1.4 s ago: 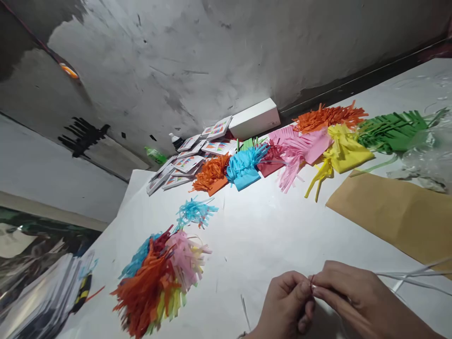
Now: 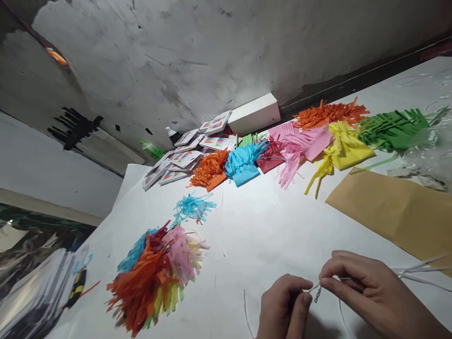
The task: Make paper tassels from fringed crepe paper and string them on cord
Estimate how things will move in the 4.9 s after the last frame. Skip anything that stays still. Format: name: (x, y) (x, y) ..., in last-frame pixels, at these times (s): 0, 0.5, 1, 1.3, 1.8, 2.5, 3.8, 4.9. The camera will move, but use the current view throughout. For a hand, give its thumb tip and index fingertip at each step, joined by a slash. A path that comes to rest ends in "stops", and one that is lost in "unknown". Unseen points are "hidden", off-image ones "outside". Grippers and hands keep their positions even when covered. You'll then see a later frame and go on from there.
metal needle: (317, 295) (318, 294) (313, 286) (310, 286) (329, 312) (322, 304) (325, 311) (316, 288)
white cord: (404, 273) (404, 274) (413, 272) (410, 271) (402, 273) (401, 275) (409, 277) (414, 274)
left hand: (304, 297)/(308, 291) (317, 298)/(323, 310) (309, 290)/(315, 304) (306, 291)/(315, 305) (326, 314)/(323, 328) (314, 297)/(316, 311) (318, 311)/(318, 326) (307, 281)/(315, 310)
right hand: (319, 274)/(324, 295) (321, 278)/(322, 297) (325, 286)/(325, 301) (320, 278)/(327, 294) (324, 298)/(340, 314) (328, 306)/(344, 319) (326, 308)/(329, 320) (332, 283)/(325, 288)

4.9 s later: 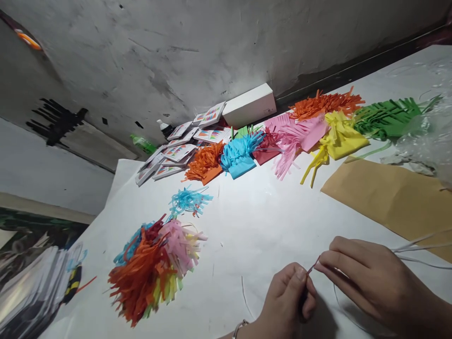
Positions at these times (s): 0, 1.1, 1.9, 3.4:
metal needle: (310, 270) (305, 273) (278, 260) (204, 232)
white cord: (403, 251) (396, 260) (383, 296) (354, 274)
left hand: (302, 264)/(309, 291) (300, 269)/(305, 288) (281, 268)/(279, 266) (198, 225)/(195, 225)
right hand: (326, 264)/(319, 270) (311, 273)/(312, 284) outside unknown

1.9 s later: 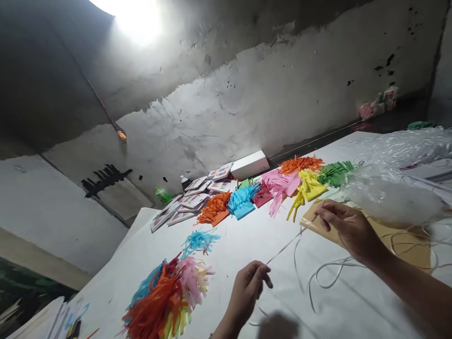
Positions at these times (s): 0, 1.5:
metal needle: (267, 265) (222, 248)
white cord: (311, 264) (300, 257)
left hand: (267, 264)/(270, 274) (218, 244)/(217, 242)
right hand: (317, 208)/(325, 224) outside

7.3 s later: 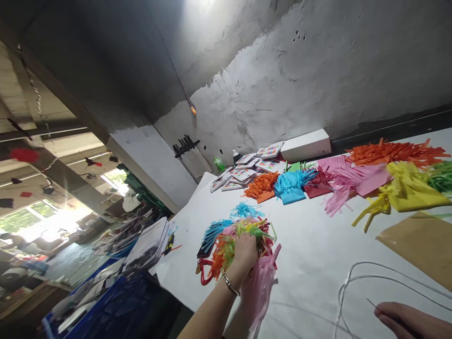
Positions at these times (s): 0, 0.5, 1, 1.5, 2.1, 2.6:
metal needle: hidden hidden (349, 312) (381, 338) outside outside
white cord: hidden hidden (383, 285) (405, 280) stops
green paper tassel: (249, 231) (246, 251) outside outside outside outside
left hand: (262, 243)/(258, 240) (236, 237)/(242, 233) (341, 338)/(343, 328) (364, 338)/(366, 336) outside outside

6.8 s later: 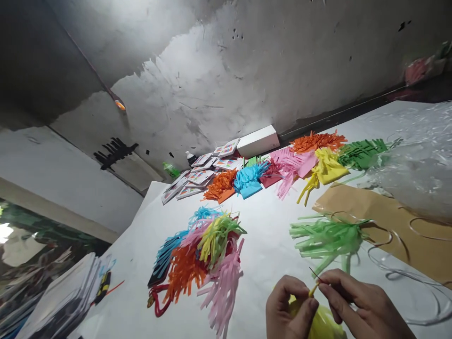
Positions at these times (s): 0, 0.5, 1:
yellow paper tassel: (319, 318) (316, 321) (308, 302)
left hand: (313, 300)/(305, 298) (310, 296)/(302, 299) (310, 295)/(317, 310)

